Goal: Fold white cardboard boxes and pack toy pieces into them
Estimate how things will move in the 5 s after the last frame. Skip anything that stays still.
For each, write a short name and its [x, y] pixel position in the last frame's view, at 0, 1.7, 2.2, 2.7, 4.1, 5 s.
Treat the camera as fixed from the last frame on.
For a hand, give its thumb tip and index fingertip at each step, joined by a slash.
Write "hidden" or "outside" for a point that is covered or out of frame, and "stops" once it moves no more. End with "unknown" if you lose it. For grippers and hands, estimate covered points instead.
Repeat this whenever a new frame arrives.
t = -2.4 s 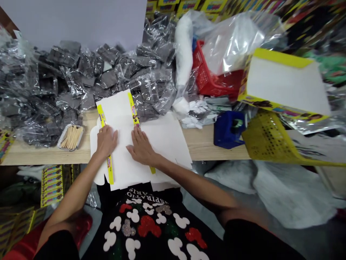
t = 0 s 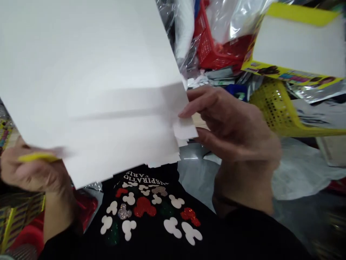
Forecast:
white cardboard tray with yellow edges: [92, 79] [116, 109] [115, 113] [114, 109] [119, 102] [119, 103]
left hand: [27, 144]/[61, 140] [101, 142]/[107, 141] unknown
right hand: [189, 132]/[180, 121] [152, 131]/[146, 130] [149, 121]/[143, 112] [148, 118]/[147, 117] [147, 140]/[151, 144] [141, 145]/[134, 148]

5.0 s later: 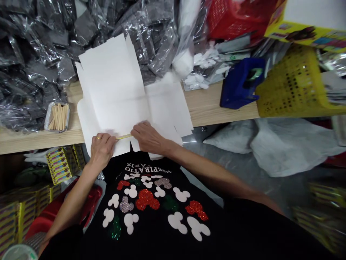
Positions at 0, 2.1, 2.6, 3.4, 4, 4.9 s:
white cardboard tray with yellow edges: [114, 90] [146, 68] [121, 115] [115, 104] [115, 103] [113, 101]
left hand: [116, 139]/[116, 140] [62, 86]/[60, 82] [85, 129]/[86, 121] [84, 128]/[78, 125] [92, 126]/[81, 124] [107, 141]/[106, 146]
right hand: [141, 136]/[134, 141] [210, 68]/outside [160, 110]/[159, 100] [149, 119]/[152, 113] [156, 111]/[166, 115] [148, 129]/[146, 130]

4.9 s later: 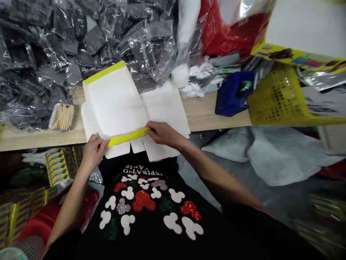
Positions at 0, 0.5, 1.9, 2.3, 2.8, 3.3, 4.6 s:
white cardboard tray with yellow edges: [115, 105] [115, 106] [57, 47] [78, 68] [127, 128] [130, 134] [117, 127]
left hand: [107, 141]/[106, 146] [114, 146]/[115, 146] [114, 130]/[111, 125] [119, 134]/[117, 135] [85, 138]/[83, 137] [85, 131]/[87, 128] [68, 89]/[63, 88]
right hand: [147, 133]/[145, 133] [145, 137]/[139, 141] [127, 122]/[115, 125] [135, 124]/[125, 132] [175, 114]/[162, 111] [165, 116]/[160, 109] [125, 66]/[120, 71]

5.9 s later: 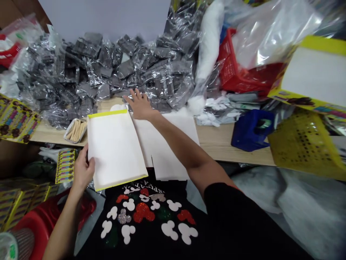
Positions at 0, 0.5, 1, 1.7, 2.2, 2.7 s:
white cardboard tray with yellow edges: hidden [126, 135] [132, 139] stops
clear packets of gray toy pieces: [142, 92] [168, 88] [176, 109] stops
stack of yellow toy boxes: [8, 116] [8, 116] [8, 116] [8, 116] outside outside
right hand: [133, 112]/[128, 96] [154, 66]/[158, 59] [154, 123]/[151, 113] [146, 120]/[144, 119] outside outside

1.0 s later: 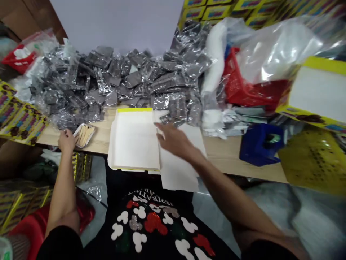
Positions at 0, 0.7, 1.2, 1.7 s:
stack of yellow toy boxes: [8, 108] [8, 108] outside outside
right hand: [159, 132]/[156, 122] [151, 129]/[149, 127] outside outside

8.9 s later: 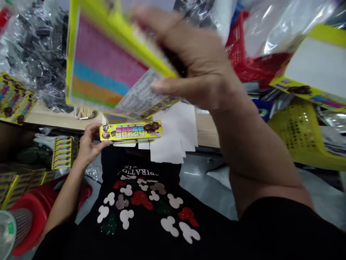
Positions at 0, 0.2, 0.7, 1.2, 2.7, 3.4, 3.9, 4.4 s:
white cardboard tray with yellow edges: [127, 143] [127, 143] [127, 143] [127, 143] hidden hidden hidden [132, 131]
stack of yellow toy boxes: hidden hidden hidden [117, 75] [134, 73] [127, 81] [126, 84] [131, 71]
yellow toy box: [116, 69] [127, 93] [130, 73] [123, 106] [130, 109] [124, 117] [118, 127] [123, 107]
yellow toy box: [131, 131] [134, 131] [135, 129] [136, 133] [121, 134] [121, 134] [120, 145] [123, 124]
left hand: [113, 146]/[99, 127] [114, 146]/[100, 127] [113, 140]/[103, 125] [115, 146]/[106, 130] [102, 100]/[96, 91] [118, 75]/[111, 70] [103, 115]/[106, 113] [117, 78]/[108, 46]
right hand: [191, 40]/[174, 38] [161, 30]/[132, 59] [137, 50]/[114, 47] [133, 107]/[106, 95] [151, 76]/[155, 61] [135, 67]/[136, 61] unknown

